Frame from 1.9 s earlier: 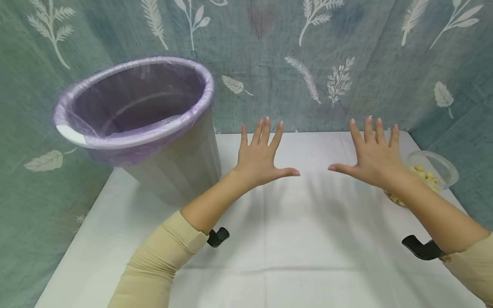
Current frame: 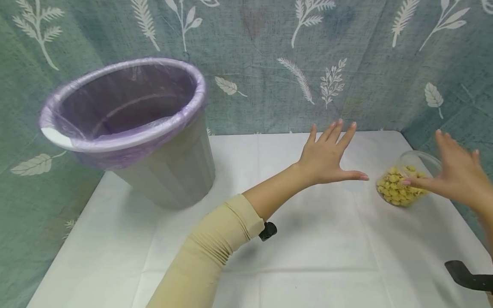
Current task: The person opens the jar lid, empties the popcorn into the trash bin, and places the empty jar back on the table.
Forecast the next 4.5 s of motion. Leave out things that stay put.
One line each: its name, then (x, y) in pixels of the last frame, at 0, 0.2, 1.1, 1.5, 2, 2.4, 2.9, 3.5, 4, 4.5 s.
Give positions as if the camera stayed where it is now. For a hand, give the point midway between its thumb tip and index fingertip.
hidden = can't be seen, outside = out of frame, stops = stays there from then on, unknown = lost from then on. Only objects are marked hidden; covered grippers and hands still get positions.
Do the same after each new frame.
clear plastic jar: (407, 181) (407, 181) (407, 181) (410, 180) (403, 181) (393, 183) (382, 179) (368, 179) (346, 177) (345, 183)
clear round jar lid: (422, 169) (422, 169) (422, 169) (421, 169) (413, 172) (402, 171) (390, 168) (368, 171) (343, 169) (323, 168)
yellow popcorn: (401, 187) (401, 187) (401, 187) (407, 185) (398, 185) (389, 188) (381, 182) (367, 180) (345, 179) (349, 185)
left hand: (350, 150) (358, 152) (390, 163) (395, 170) (391, 171) (382, 169) (372, 166) (355, 169) (333, 168) (314, 168)
right hand: (409, 155) (418, 160) (408, 180) (401, 181) (393, 182) (390, 181) (382, 178) (367, 180) (346, 177) (348, 180)

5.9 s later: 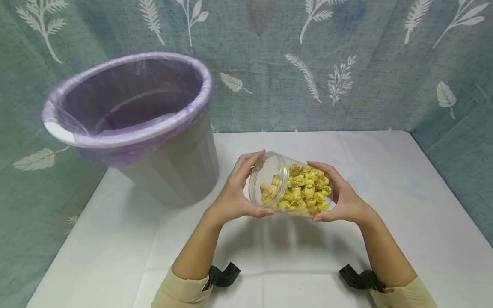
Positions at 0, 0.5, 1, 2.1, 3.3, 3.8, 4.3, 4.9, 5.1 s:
clear plastic jar: (293, 186) (289, 186) (290, 182) (290, 190) (289, 193) (290, 189) (292, 188) (291, 196) (291, 196)
clear round jar lid: (268, 180) (265, 180) (264, 178) (265, 183) (264, 189) (264, 185) (268, 184) (264, 194) (265, 194)
left hand: (260, 182) (257, 181) (259, 177) (257, 185) (259, 191) (261, 184) (258, 189) (255, 194) (256, 195)

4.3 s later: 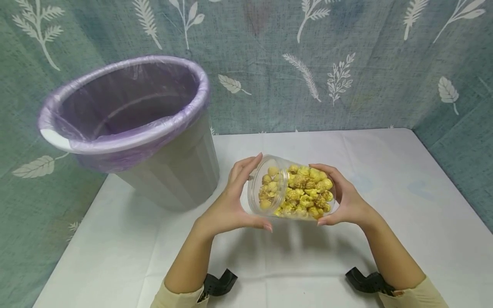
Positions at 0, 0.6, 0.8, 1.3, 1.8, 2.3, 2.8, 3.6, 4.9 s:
clear round jar lid: (267, 186) (264, 197) (264, 196) (266, 193) (265, 189) (266, 191) (264, 196) (268, 187) (267, 189)

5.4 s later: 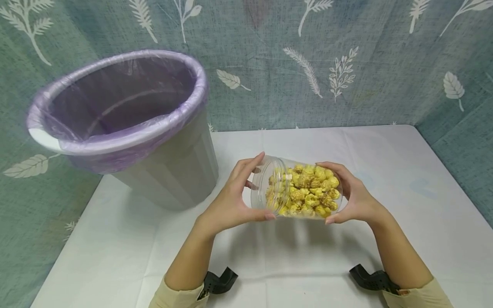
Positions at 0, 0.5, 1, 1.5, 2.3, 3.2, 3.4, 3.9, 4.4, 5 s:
clear plastic jar: (303, 188) (305, 186) (306, 184) (308, 182) (308, 181) (308, 181) (308, 181) (308, 181) (309, 180) (314, 176)
clear round jar lid: (267, 185) (249, 176) (243, 172) (245, 175) (249, 187) (250, 195) stops
yellow popcorn: (305, 191) (307, 188) (309, 186) (311, 185) (311, 184) (312, 183) (312, 183) (312, 184) (313, 183) (318, 179)
left hand: (261, 184) (247, 176) (239, 173) (241, 174) (249, 188) (248, 197) (248, 199) (248, 200) (247, 199) (249, 187)
right hand: (313, 193) (315, 191) (318, 188) (318, 187) (320, 185) (320, 186) (320, 186) (319, 186) (321, 185) (325, 183)

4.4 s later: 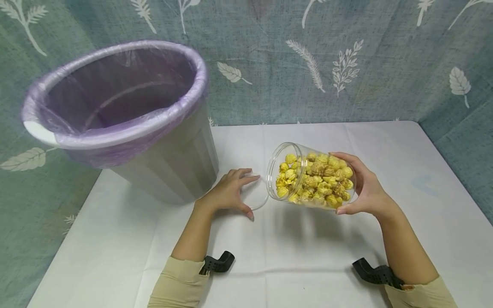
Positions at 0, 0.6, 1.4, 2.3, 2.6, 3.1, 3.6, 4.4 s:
clear plastic jar: (311, 177) (316, 173) (324, 166) (330, 161) (329, 157) (321, 148) (306, 130) (261, 86)
yellow popcorn: (315, 180) (320, 176) (329, 171) (334, 165) (334, 161) (326, 154) (311, 136) (265, 95)
left hand: (247, 195) (250, 183) (243, 167) (124, 146) (86, 144) (72, 144) (69, 144) (67, 146)
right hand: (324, 182) (327, 180) (334, 175) (337, 169) (336, 168) (329, 160) (318, 142) (281, 101)

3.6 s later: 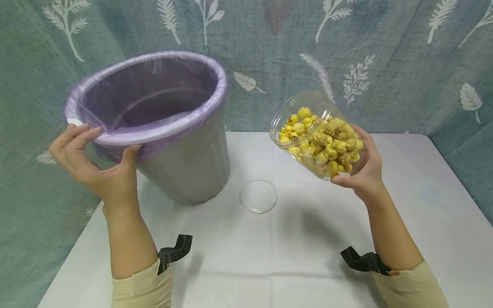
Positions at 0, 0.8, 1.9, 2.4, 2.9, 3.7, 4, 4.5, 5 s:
clear plastic jar: (317, 137) (278, 95) (228, 65) (214, 61) (204, 60) (199, 57) (197, 57) (194, 56) (193, 54)
yellow popcorn: (322, 143) (281, 103) (233, 75) (225, 66) (218, 62) (208, 65) (202, 69) (197, 89) (202, 93)
right hand: (328, 148) (296, 109) (246, 81) (237, 64) (232, 55) (220, 43) (213, 40) (204, 36) (199, 28)

